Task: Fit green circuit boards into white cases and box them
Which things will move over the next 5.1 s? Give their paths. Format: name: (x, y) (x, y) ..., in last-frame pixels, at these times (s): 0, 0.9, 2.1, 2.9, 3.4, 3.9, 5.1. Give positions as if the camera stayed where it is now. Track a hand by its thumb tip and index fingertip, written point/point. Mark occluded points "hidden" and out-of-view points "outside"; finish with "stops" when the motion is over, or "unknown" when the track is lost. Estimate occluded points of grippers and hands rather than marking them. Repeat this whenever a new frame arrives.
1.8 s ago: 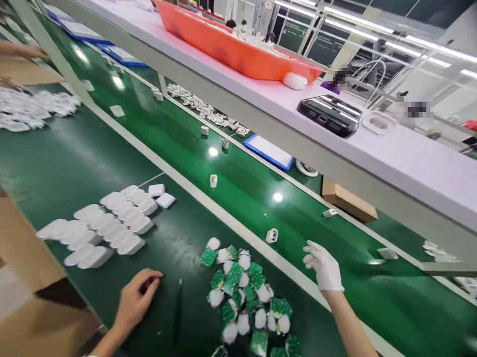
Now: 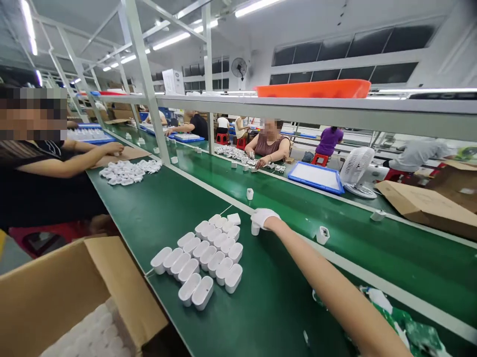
white plastic case: (256, 226) hidden (305, 275) (413, 344) outside outside outside
green circuit board with white pad: hidden hidden (358, 281) outside outside outside outside
right hand: (249, 220)/(252, 216) (250, 244)/(253, 236) (355, 291)/(342, 270) outside/(474, 352) outside outside/(462, 354) outside

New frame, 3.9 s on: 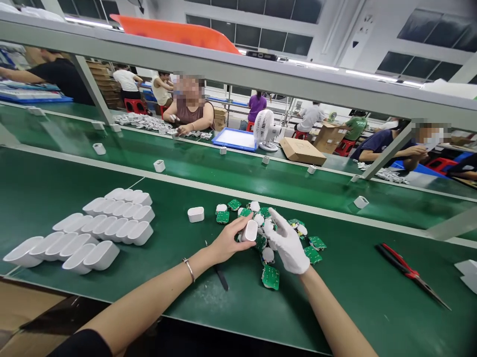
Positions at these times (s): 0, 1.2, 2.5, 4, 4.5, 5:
white plastic case: (250, 231) (248, 256) (223, 274) (224, 311) (301, 207) (279, 211)
white plastic case: (195, 214) (195, 214) (195, 214) (195, 214) (189, 210) (204, 201)
green circuit board with white pad: (268, 227) (256, 240) (253, 242) (248, 257) hidden hidden
left hand: (255, 244)/(255, 216) (247, 244)/(253, 231) (243, 237)/(246, 228) unknown
right hand: (267, 229)/(268, 211) (258, 246)/(254, 229) (256, 248)/(254, 229) (239, 260)/(243, 236) (300, 195)/(303, 194) (259, 211)/(251, 200)

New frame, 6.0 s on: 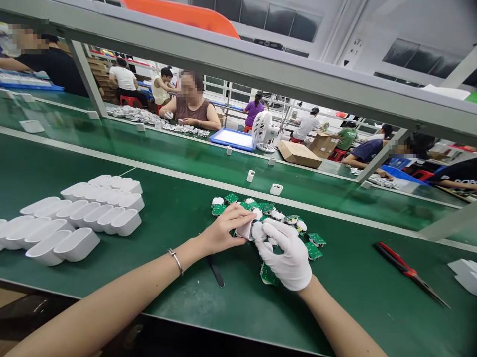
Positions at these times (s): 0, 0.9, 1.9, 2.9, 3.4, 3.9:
white plastic case: (245, 228) (248, 232) (251, 235) (185, 172) stops
white plastic case: (77, 244) (77, 244) (77, 244) (76, 248) (141, 263) (151, 250)
left hand: (247, 233)/(261, 216) (248, 235)/(260, 220) (255, 241)/(262, 221) (124, 231)/(119, 229) (158, 267)/(143, 253) (166, 263)/(149, 239)
right hand: (263, 234)/(263, 226) (256, 239)/(260, 214) (249, 237)/(257, 212) (207, 205)/(212, 200) unknown

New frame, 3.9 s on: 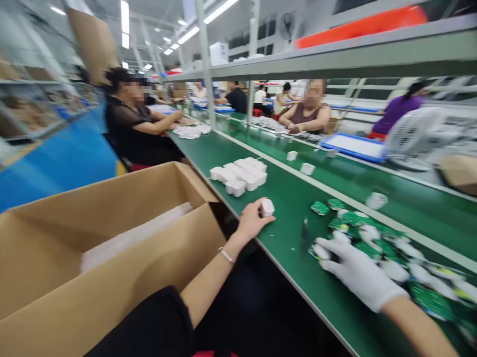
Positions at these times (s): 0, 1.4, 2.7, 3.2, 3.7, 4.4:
white plastic case: (267, 207) (322, 218) (333, 222) outside outside outside
white plastic case: (238, 188) (238, 188) (238, 188) (238, 188) (247, 191) (274, 212)
green circuit board with white pad: (320, 252) (314, 236) (297, 236) hidden hidden hidden
left hand: (275, 219)/(269, 199) (298, 235)/(305, 217) (304, 245)/(307, 225) (274, 204)/(264, 187) (252, 189)/(247, 194) (283, 217)/(277, 201)
right hand: (325, 260)/(320, 245) (317, 248)/(322, 237) (307, 250)/(325, 223) unknown

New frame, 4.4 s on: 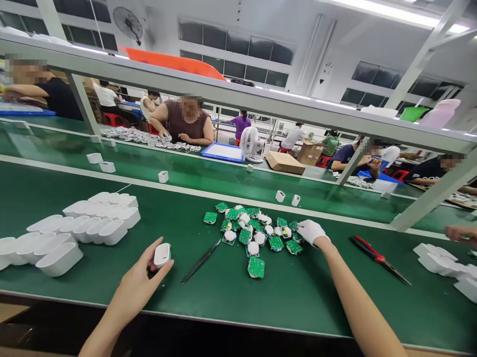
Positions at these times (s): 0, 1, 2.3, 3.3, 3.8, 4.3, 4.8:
white plastic case: (162, 256) (165, 255) (252, 220) (251, 238) (253, 239) stops
green circuit board with white pad: (300, 236) (298, 216) (290, 213) (257, 237) (255, 239) (251, 241) (255, 243)
left hand: (171, 257)/(162, 240) (175, 255)/(166, 244) (258, 227)/(258, 205) (252, 249)/(260, 213) (254, 249)/(257, 210) (259, 251)/(251, 208) (263, 262)/(258, 213)
right hand: (297, 226)/(294, 228) (295, 217)/(297, 208) (286, 217)/(293, 207) (258, 245)/(251, 234) (254, 267)/(258, 225) (252, 255)/(260, 224) (257, 250)/(249, 246)

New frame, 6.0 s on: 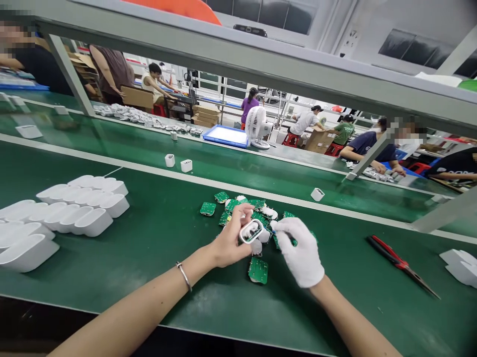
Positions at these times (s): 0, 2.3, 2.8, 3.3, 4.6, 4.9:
white plastic case: (251, 232) (251, 181) stops
white plastic case: hidden hidden (212, 234) (224, 229) (225, 246) (225, 246)
white plastic case: hidden (186, 212) (177, 205) stops
green circuit board with white pad: hidden (290, 218) (277, 221) (264, 228) (231, 244) (231, 246)
left hand: (250, 245)/(256, 213) (183, 217)/(185, 218) (207, 252)/(219, 225) (226, 241)/(235, 210) (224, 256)/(231, 236) (226, 255)/(233, 236)
right hand: (282, 230)/(275, 232) (292, 222)/(289, 210) (275, 228)/(274, 214) (262, 237)/(268, 217) (243, 254)/(232, 241) (243, 253)/(233, 243)

